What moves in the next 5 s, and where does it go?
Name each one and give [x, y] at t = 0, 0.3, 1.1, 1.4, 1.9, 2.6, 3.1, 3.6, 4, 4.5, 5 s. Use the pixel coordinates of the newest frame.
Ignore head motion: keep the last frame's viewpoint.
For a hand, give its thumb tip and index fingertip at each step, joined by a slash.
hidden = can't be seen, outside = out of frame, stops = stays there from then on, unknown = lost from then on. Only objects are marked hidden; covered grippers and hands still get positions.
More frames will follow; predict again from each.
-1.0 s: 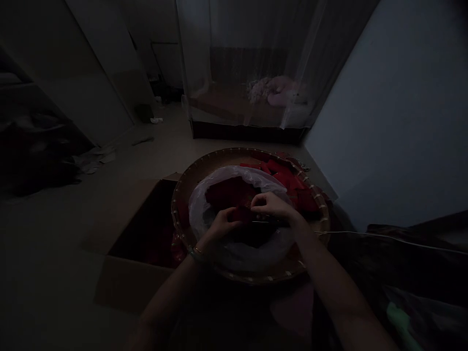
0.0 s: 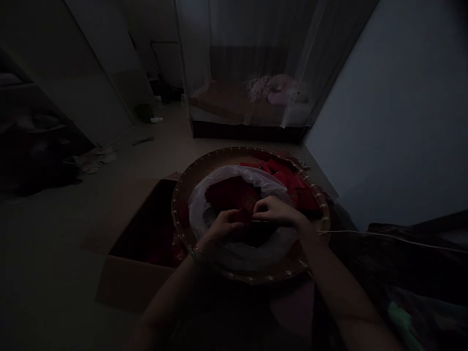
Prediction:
black corded heat-sealing iron: [271, 223] [271, 223] [271, 223] [271, 223] [274, 220] [273, 206] [270, 205] [280, 199] [272, 206] [271, 206] [278, 219]
left hand: [245, 225]/[246, 216] [242, 219]/[241, 209] [246, 231]/[245, 220] [247, 231]/[247, 222] [243, 225]/[244, 214] [246, 233]/[249, 218] [248, 237]/[253, 223] [248, 239]/[253, 229] [247, 236]/[252, 222] [247, 237]/[252, 223] [246, 229]/[248, 218]
right hand: [255, 216]/[255, 218] [254, 217]/[252, 204] [238, 202]/[246, 207] [239, 201]/[249, 209] [264, 225]/[261, 210] [259, 212]/[256, 199] [256, 208]/[253, 203] [264, 202]/[261, 197] [258, 210]/[256, 203] [257, 209]/[256, 204] [271, 225]/[267, 214]

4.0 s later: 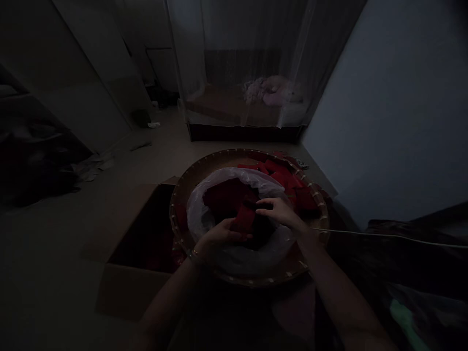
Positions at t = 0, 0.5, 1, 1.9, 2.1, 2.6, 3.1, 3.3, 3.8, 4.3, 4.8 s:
red foil pouch: [244, 220] [244, 220] [241, 214] [194, 189] hidden hidden hidden hidden hidden hidden hidden
red foil pouch: hidden hidden hidden hidden [242, 202] [241, 205] [237, 206] [238, 208] [238, 211] stops
black corded heat-sealing iron: [269, 208] [269, 207] [276, 220] [276, 230] stops
left hand: [246, 239]/[251, 224] [246, 239]/[251, 225] [245, 232]/[247, 220] [216, 205]/[213, 193] [220, 205]/[217, 193] [229, 208]/[228, 202] [236, 212]/[235, 209] [236, 212]/[236, 215] [238, 215]/[239, 218] [238, 216]/[239, 219] [237, 216]/[242, 215]
right hand: [256, 211]/[254, 205] [256, 211]/[255, 206] [270, 227]/[266, 215] [255, 196]/[252, 198] [244, 217]/[247, 200] [248, 216]/[245, 202] [243, 206]/[241, 210] [243, 209]/[243, 197] [245, 210]/[237, 201] [246, 211]/[238, 201] [246, 210]/[240, 205]

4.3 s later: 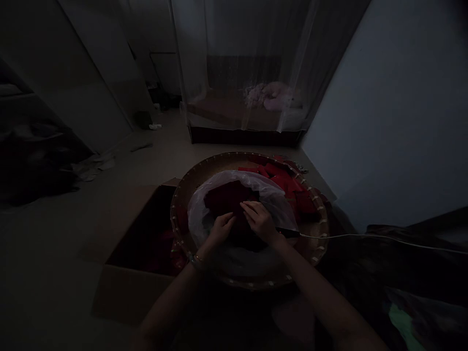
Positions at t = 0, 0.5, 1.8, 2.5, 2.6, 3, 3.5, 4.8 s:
red foil pouch: [238, 214] [239, 215] [245, 216] [245, 214] [245, 213] [238, 211] [229, 209] [232, 209]
left hand: [238, 218]/[239, 222] [238, 219]/[242, 217] [239, 223]/[243, 215] [239, 222]/[240, 205] [240, 224]/[242, 207] [233, 220]/[234, 206] [230, 215]/[227, 202] [231, 216]/[228, 203]
right hand: [246, 213]/[238, 203] [246, 212]/[241, 207] [254, 211]/[252, 214] [250, 211]/[248, 220] [248, 209]/[247, 219] [253, 198]/[245, 203] [242, 235]/[227, 223] [258, 209]/[254, 200]

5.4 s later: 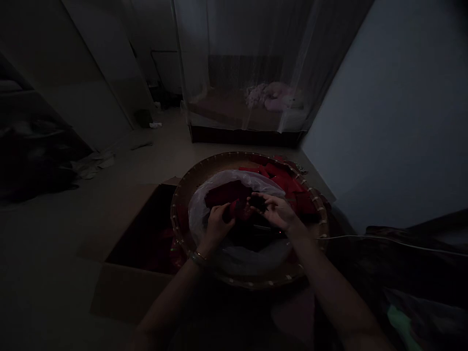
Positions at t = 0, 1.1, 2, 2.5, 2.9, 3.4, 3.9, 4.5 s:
red foil pouch: [233, 212] [232, 212] [234, 211] [233, 211] [234, 212] [242, 215] [242, 220] [242, 221]
handful of dark tea leaves: [257, 203] [244, 204] hidden hidden hidden hidden hidden hidden
left hand: [231, 217]/[230, 204] [232, 219]/[231, 205] [232, 219]/[232, 205] [233, 219]/[232, 206] [236, 220]/[231, 205] [243, 229]/[242, 217] [246, 236]/[246, 228] [244, 222]/[244, 221]
right hand: [265, 203]/[256, 194] [250, 208]/[237, 199] [248, 206]/[243, 205] [245, 199]/[239, 195] [241, 209]/[240, 213] [247, 204]/[247, 209] [241, 206]/[241, 211] [246, 212]/[239, 212]

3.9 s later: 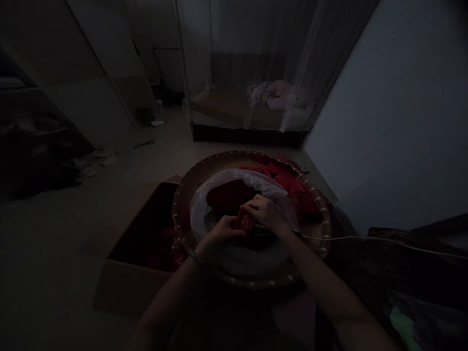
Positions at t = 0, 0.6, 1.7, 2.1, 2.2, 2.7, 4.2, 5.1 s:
red foil pouch: [244, 219] [244, 220] [236, 213] [237, 214] [238, 213] [241, 213] [238, 225] [236, 220]
left hand: [247, 235]/[247, 228] [246, 222]/[246, 220] [245, 229]/[241, 221] [246, 231]/[242, 222] [246, 230]/[242, 222] [248, 233]/[244, 227] [245, 226]/[243, 225] [244, 222]/[241, 219]
right hand: [243, 205]/[243, 211] [248, 212]/[241, 211] [243, 206]/[245, 211] [243, 207]/[246, 213] [245, 205]/[247, 211] [247, 203]/[250, 204] [235, 213]/[238, 214] [261, 234]/[256, 216]

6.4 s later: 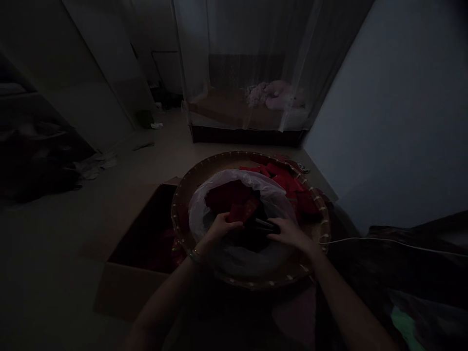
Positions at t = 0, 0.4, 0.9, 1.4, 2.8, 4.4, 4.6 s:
red foil pouch: [236, 217] [252, 215] [251, 218] [252, 216] [249, 216] [246, 208] [250, 211]
black corded heat-sealing iron: [275, 228] [275, 211] [273, 209] [276, 205] [276, 207] [276, 224] [276, 226]
left hand: [244, 224]/[240, 220] [261, 224]/[257, 219] [261, 229]/[257, 223] [259, 230]/[255, 224] [255, 230]/[251, 226] [253, 224]/[247, 222] [254, 229]/[250, 228]
right hand: [268, 234]/[263, 220] [266, 218]/[263, 206] [263, 214]/[261, 208] [266, 208]/[263, 202] [264, 209]/[262, 203] [267, 217]/[265, 210] unknown

